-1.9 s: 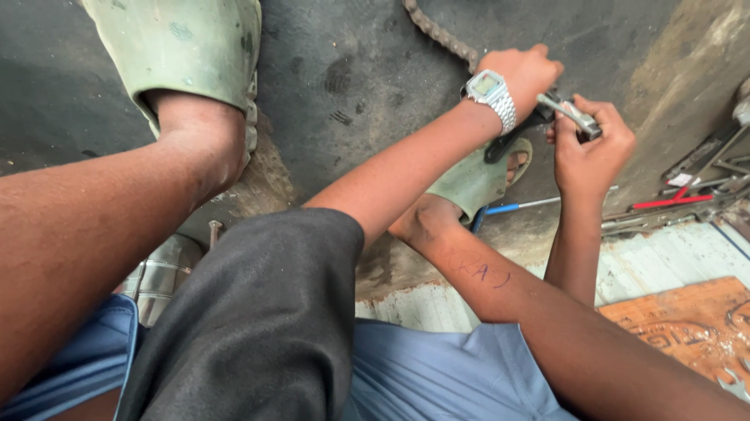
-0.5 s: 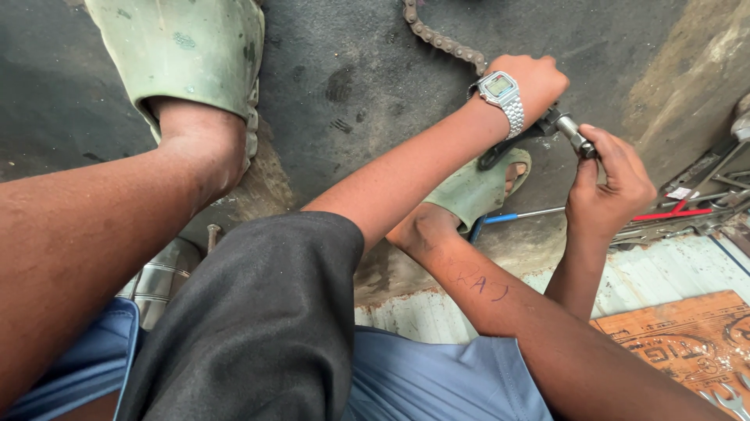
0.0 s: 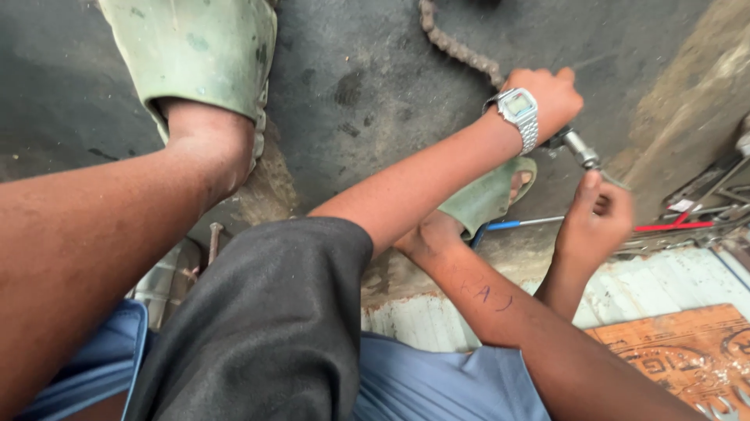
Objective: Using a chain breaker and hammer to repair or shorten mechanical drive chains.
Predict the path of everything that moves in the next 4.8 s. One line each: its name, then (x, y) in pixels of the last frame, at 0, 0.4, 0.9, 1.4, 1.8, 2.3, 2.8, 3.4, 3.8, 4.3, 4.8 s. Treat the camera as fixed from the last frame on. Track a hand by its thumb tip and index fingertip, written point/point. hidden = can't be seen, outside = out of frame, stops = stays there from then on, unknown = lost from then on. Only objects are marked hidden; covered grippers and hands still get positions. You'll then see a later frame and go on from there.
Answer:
rusty drive chain: (452, 47) (448, 48) (450, 47) (449, 49) (445, 49) (432, 48) (425, 49) (430, 49) (435, 48) (441, 40) (440, 39)
left hand: (548, 112)/(554, 106) (547, 114)/(541, 110) (547, 117)/(549, 111) (548, 118)/(549, 113) (546, 119)/(545, 113) (539, 119)/(539, 114) (539, 119)/(537, 114) (545, 121)/(542, 116) (553, 122)/(546, 120) (559, 118)/(552, 114) (556, 119)/(553, 113)
right hand: (589, 174)/(607, 190) (593, 151)/(574, 149) (577, 155)/(582, 135) (575, 154)/(580, 134) (579, 152)/(587, 131) (574, 155)/(585, 134) (561, 157)/(573, 136) (571, 152)/(574, 135) (578, 153)/(576, 139) (598, 137)/(570, 181) (594, 138)/(557, 175)

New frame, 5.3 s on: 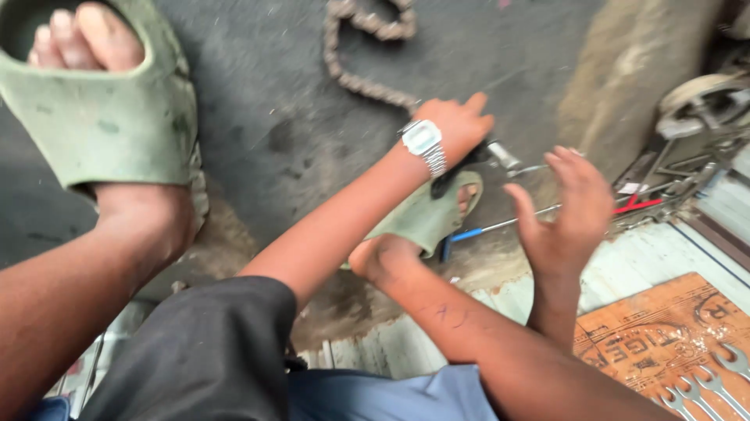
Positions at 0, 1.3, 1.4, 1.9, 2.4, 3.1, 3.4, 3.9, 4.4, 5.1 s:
rusty drive chain: (336, 70) (352, 32) (354, 30) (359, 29) (358, 30) (357, 32) (360, 33) (359, 29) (325, 10) outside
T-handle chain breaker tool: (500, 156) (506, 150) (505, 148) (508, 144) (507, 146) (504, 146) (507, 144) (507, 145) (500, 118) (476, 88)
left hand: (473, 134)/(473, 131) (487, 127)/(484, 125) (489, 127)/(485, 123) (491, 126)/(487, 121) (488, 128)/(488, 121) (477, 128)/(480, 124) (481, 125)/(478, 124) (478, 127)/(478, 121) (467, 108)/(478, 88) (461, 55)/(481, 21)
right hand: (518, 176)/(558, 163) (497, 150)/(491, 152) (498, 149)/(493, 155) (505, 143)/(494, 155) (506, 146)/(498, 156) (497, 148)/(496, 154) (502, 146)/(499, 157) (503, 148)/(498, 155) (509, 124)/(516, 118) (466, 123)/(512, 55)

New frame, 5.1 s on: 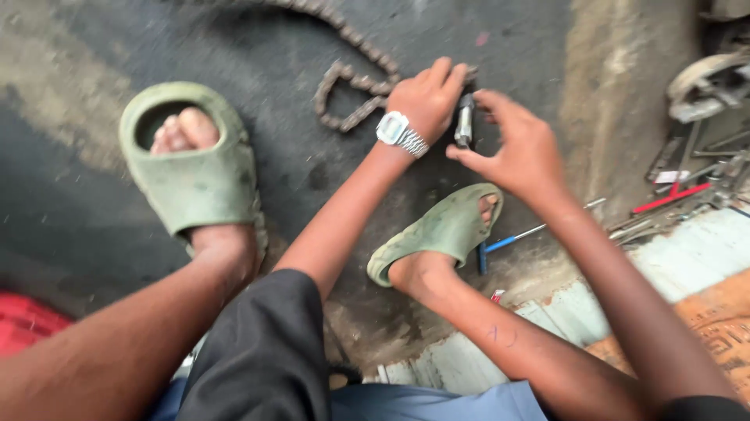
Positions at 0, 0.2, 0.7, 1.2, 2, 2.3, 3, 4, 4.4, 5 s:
rusty drive chain: (359, 44) (342, 84) (325, 90) (326, 94) (324, 88) (319, 92) (319, 94) (343, 96) (318, 41) (360, 22)
T-handle chain breaker tool: (465, 119) (478, 104) (499, 110) (494, 107) (489, 100) (489, 101) (488, 103) (522, 41) outside outside
left hand: (449, 94)/(461, 66) (451, 96)/(457, 72) (460, 92)/(461, 77) (460, 96)/(465, 82) (463, 95)/(465, 84) (460, 94)/(458, 85) (462, 95)/(462, 90) (452, 79)/(454, 67) (453, 79)/(450, 57) (427, 180)/(439, 160)
right hand: (456, 151)/(487, 92) (487, 120)/(487, 86) (486, 110)/(494, 86) (481, 111)/(487, 89) (477, 107)/(486, 83) (476, 107)/(486, 82) (481, 105)/(487, 84) (531, 213)/(543, 153) outside/(676, 397) outside

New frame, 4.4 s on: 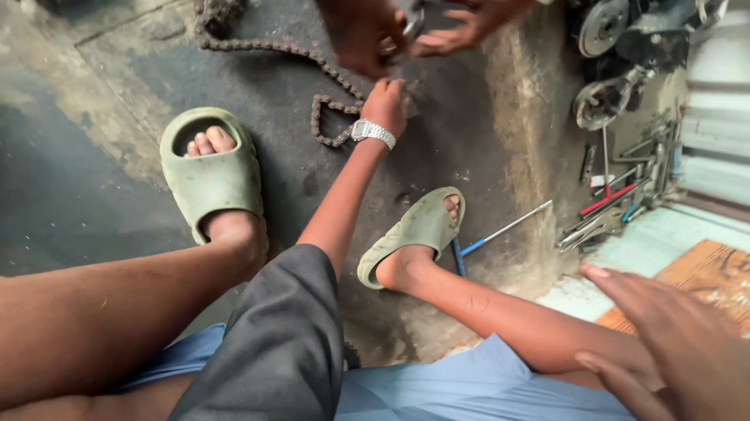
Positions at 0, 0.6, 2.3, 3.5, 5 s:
rusty drive chain: (293, 50) outside stops
left hand: (405, 97)/(401, 80) (389, 169)/(399, 154) unknown
right hand: (570, 344)/(578, 262) (517, 417)/(540, 335) (516, 414)/(543, 330) outside/(567, 346) (592, 410)/(643, 324)

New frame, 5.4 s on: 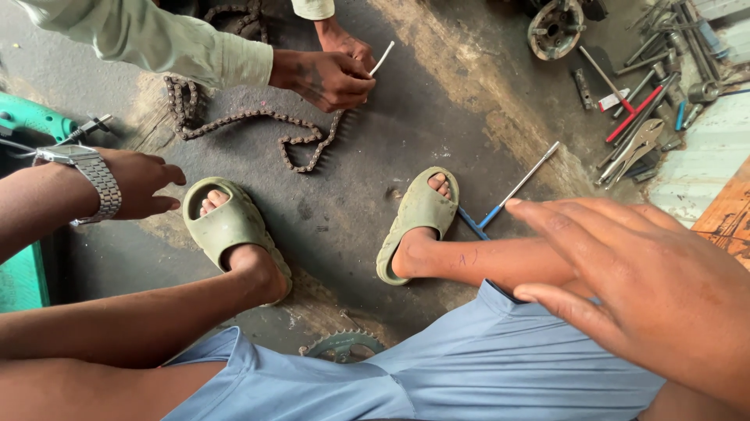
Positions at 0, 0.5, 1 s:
right hand: (530, 295)/(521, 203) (696, 409)/(645, 411) (578, 397)/outside

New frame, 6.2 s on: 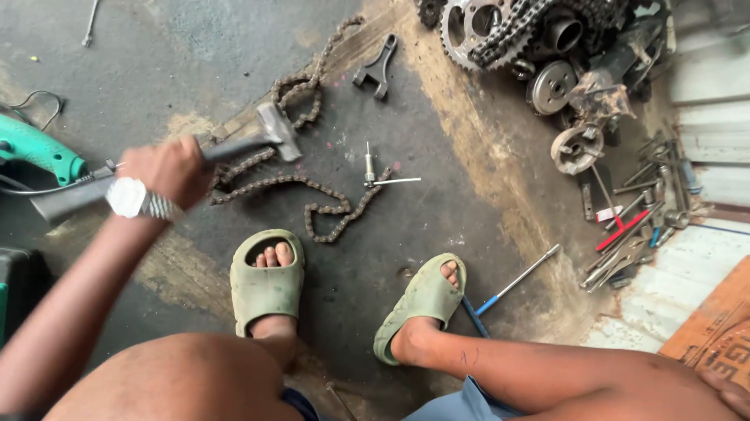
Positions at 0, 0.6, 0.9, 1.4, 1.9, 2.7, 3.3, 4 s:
T-handle chain breaker tool: (371, 173) (371, 173) (371, 173) (371, 173) (376, 150) (390, 145) (390, 150) (391, 157)
steel hammer: (229, 150) (411, 236) (474, 222) (475, 198) (472, 192) stops
left hand: (216, 164)/(183, 169) (400, 278)/(390, 253) (372, 255)/(370, 245) (329, 221)/(327, 214) (376, 177)/(377, 149) (396, 154)/(397, 146) (394, 158)/(396, 147) (395, 161)/(398, 152)
right hand: (703, 365)/(666, 353) (423, 212)/(409, 216) (471, 194)/(477, 203) (467, 203)/(487, 202) (465, 206)/(482, 203) stops

